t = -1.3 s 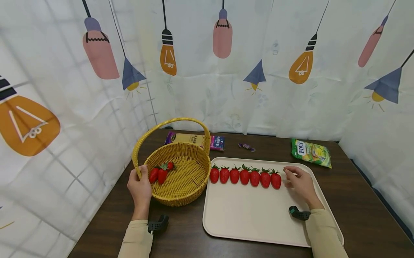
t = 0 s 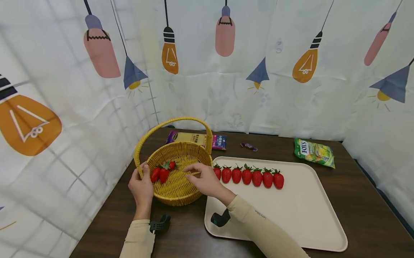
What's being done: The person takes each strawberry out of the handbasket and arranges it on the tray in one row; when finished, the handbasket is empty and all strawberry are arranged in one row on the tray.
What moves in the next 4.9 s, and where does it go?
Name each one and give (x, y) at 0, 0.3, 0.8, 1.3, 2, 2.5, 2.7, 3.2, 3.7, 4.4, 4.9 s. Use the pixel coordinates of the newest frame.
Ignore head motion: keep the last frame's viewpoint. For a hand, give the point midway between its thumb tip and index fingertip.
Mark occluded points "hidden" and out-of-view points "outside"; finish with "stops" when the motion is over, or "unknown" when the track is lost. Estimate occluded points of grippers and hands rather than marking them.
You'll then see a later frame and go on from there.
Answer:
red strawberry: (164, 175) (164, 175) (164, 175) (163, 176) (161, 182) (161, 190) (161, 190) (168, 183) (187, 175) (215, 171) (239, 172)
right hand: (178, 175) (168, 174) (160, 172) (155, 174) (152, 180) (151, 192) (151, 194) (158, 185) (176, 174) (206, 168) (232, 166)

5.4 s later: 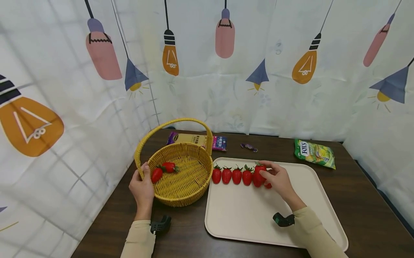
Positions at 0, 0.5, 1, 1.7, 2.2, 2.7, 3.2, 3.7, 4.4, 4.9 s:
red strawberry: (260, 173) (280, 176) (293, 175) (293, 181) (292, 182) stops
right hand: (255, 167) (277, 169) (290, 169) (290, 176) (288, 177) (288, 178) (288, 179) (288, 179) (296, 173) (273, 166)

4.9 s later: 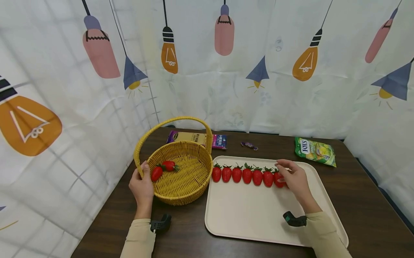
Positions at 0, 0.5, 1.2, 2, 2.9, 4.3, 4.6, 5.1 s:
red strawberry: (157, 173) (157, 173) (157, 173) (157, 173) (156, 174) (160, 183) (165, 180) (176, 173)
left hand: (138, 164) (140, 165) (134, 171) stops
right hand: (273, 164) (214, 168) (182, 172) (159, 171) (148, 172) (148, 182) (154, 178) (165, 171)

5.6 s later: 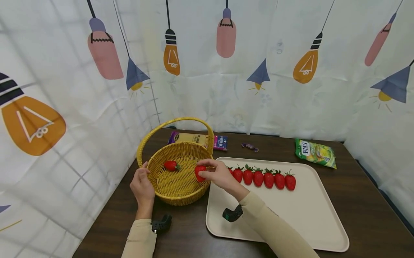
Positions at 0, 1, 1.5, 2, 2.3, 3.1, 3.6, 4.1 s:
red strawberry: (201, 173) (252, 173) (286, 168) (306, 170) (306, 175) (305, 180) stops
right hand: (192, 170) (247, 169) (284, 165) (304, 167) (303, 171) (303, 176) (300, 177) (300, 179)

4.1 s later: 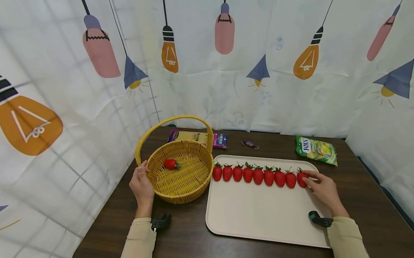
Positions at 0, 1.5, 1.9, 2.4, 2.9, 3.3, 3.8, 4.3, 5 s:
right hand: (300, 177) (288, 163) (247, 162) (202, 162) (179, 164) (167, 166) (162, 165) (161, 157) (163, 161)

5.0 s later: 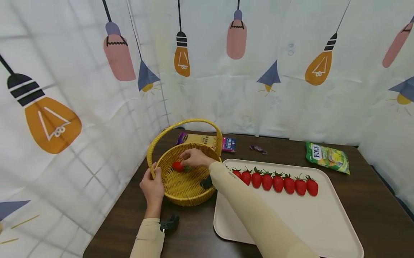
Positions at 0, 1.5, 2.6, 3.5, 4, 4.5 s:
red strawberry: (178, 166) (177, 171) (191, 157) (230, 166) (262, 172) (290, 172)
right hand: (173, 162) (168, 176) (182, 158) (220, 167) (250, 170) (280, 169)

